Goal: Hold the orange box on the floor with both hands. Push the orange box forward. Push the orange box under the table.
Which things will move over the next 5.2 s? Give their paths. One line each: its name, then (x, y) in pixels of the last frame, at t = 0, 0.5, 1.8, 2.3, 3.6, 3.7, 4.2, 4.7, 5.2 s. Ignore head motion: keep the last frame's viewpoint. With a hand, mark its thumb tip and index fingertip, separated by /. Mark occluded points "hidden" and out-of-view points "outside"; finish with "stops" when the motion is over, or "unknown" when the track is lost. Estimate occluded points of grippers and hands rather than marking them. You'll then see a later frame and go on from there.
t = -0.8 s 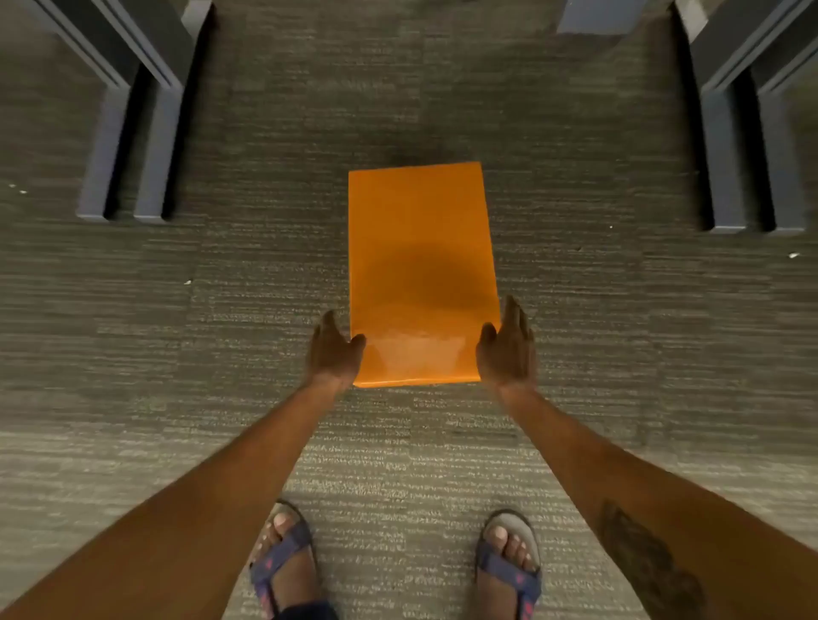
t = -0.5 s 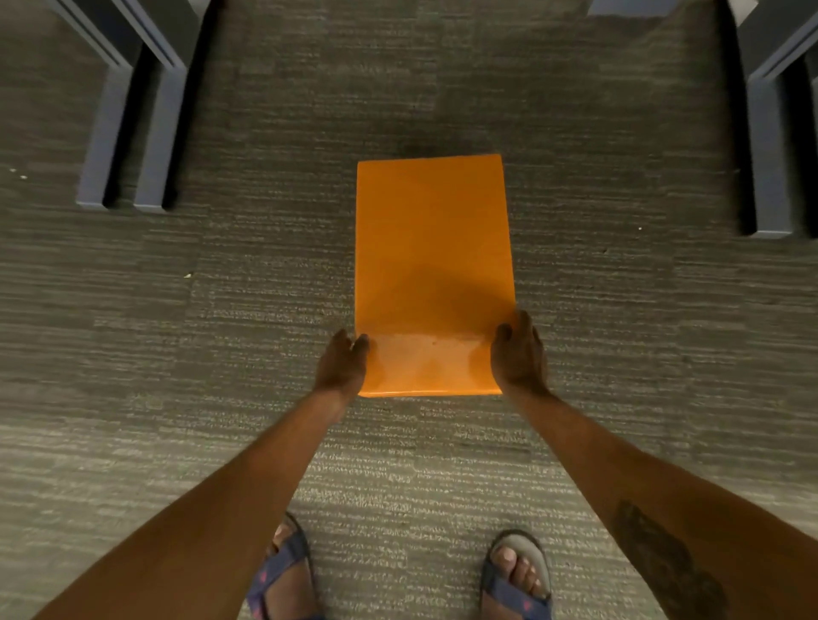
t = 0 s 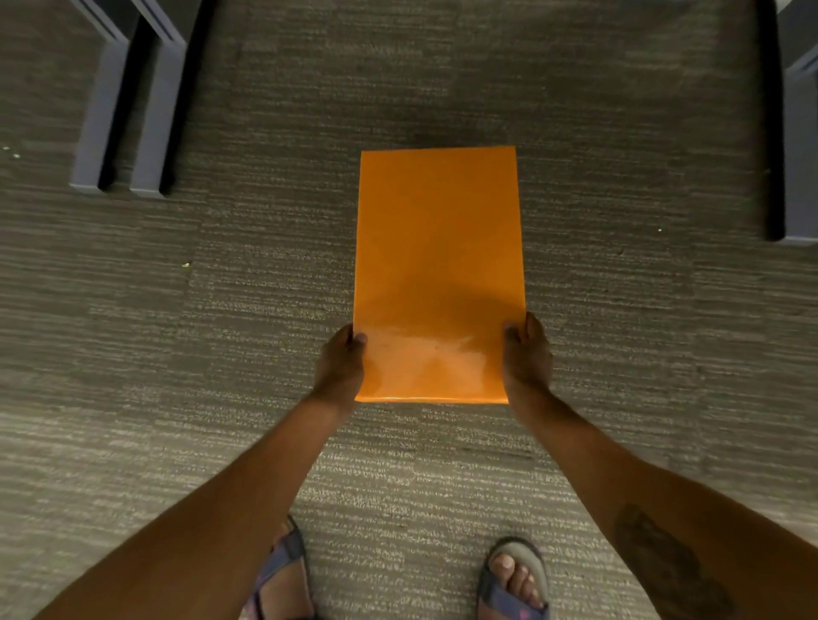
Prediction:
orange box: (440, 275) (380, 217) (305, 134) (301, 135) (263, 112) (258, 105) (211, 70) (195, 61) (185, 62)
left hand: (358, 332)/(373, 331) (288, 276)/(306, 268) (227, 176)/(242, 181) (248, 185)/(228, 157) (191, 170)/(209, 172) (185, 165)/(204, 167) (135, 117)/(150, 116) (121, 111)/(131, 109) (130, 146)/(132, 108)
right hand: (512, 323)/(513, 317) (454, 271)/(463, 264) (361, 177)/(377, 176) (346, 183)/(382, 167) (322, 165)/(335, 162) (318, 157)/(330, 156) (260, 120)/(277, 123) (240, 110)/(260, 113) (236, 128)/(262, 105)

